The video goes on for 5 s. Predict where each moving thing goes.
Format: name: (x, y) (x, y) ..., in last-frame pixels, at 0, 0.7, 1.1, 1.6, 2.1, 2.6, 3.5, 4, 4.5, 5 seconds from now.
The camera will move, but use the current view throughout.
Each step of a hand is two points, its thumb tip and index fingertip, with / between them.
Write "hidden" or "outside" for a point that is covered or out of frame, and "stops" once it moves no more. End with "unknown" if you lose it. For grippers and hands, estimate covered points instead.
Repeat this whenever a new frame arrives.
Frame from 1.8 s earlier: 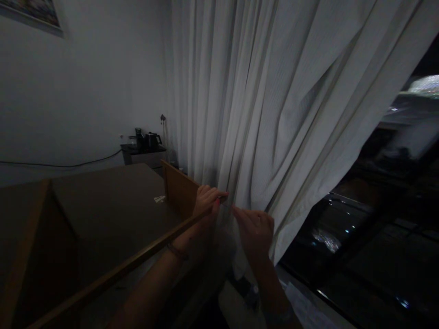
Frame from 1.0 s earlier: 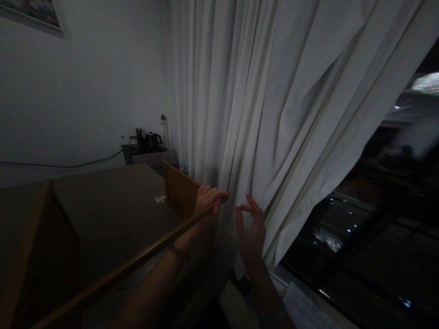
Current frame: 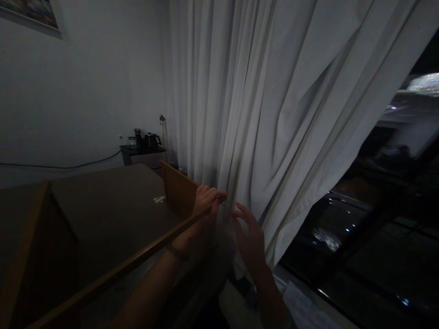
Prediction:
right hand: (235, 218)/(235, 206) (237, 213)/(232, 203) (234, 220)/(230, 207) (239, 210)/(230, 217) (233, 216)/(230, 209) (236, 214)/(232, 206) (234, 214)/(235, 201) (231, 219)/(228, 221) (238, 216)/(232, 210) (238, 213)/(233, 207)

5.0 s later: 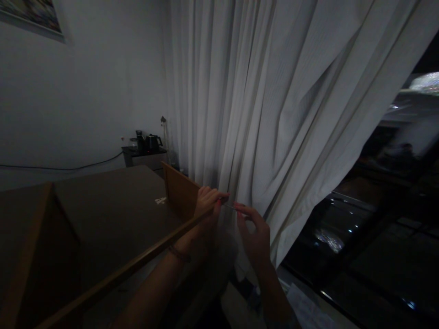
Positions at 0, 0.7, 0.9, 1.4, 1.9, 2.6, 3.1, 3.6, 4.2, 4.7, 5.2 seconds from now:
right hand: (240, 214)/(235, 209) (237, 221)/(230, 214) (233, 225)/(227, 214) (240, 218)/(237, 204) (242, 213)/(238, 208) (240, 215)/(234, 208) (237, 215)/(235, 212) (239, 226)/(229, 218) (240, 207)/(239, 203) (238, 211)/(233, 213) (241, 211)/(236, 210)

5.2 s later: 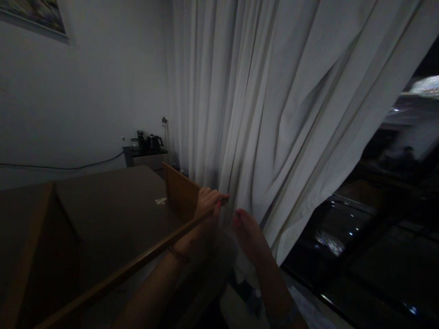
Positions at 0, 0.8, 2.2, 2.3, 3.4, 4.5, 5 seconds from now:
right hand: (241, 213)/(236, 212) (242, 210)/(240, 204) (232, 217)/(230, 220) (239, 209)/(234, 212) (239, 213)/(229, 215) (234, 214)/(230, 205) (234, 218)/(227, 213)

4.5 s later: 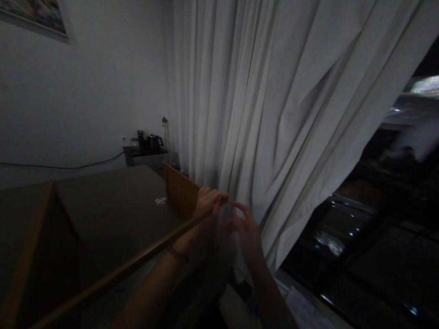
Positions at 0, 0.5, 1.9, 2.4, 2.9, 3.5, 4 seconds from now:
right hand: (233, 213)/(230, 205) (233, 218)/(226, 213) (235, 206)/(235, 199) (239, 217)/(234, 206) (232, 221)/(225, 215) (242, 207)/(238, 198) (233, 212)/(233, 226)

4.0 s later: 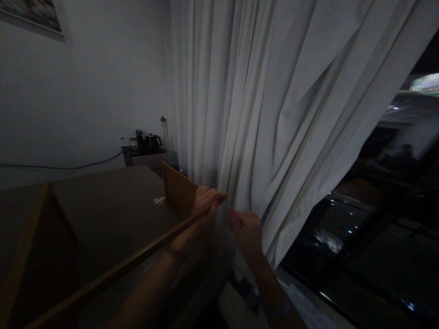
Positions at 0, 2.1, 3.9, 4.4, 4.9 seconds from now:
small red-handled screwdriver: (233, 212) hidden (226, 211) (224, 214) (226, 215)
left hand: (219, 198)/(226, 199) outside (214, 209)/(217, 192) (210, 211)/(209, 198) (212, 213)/(210, 198)

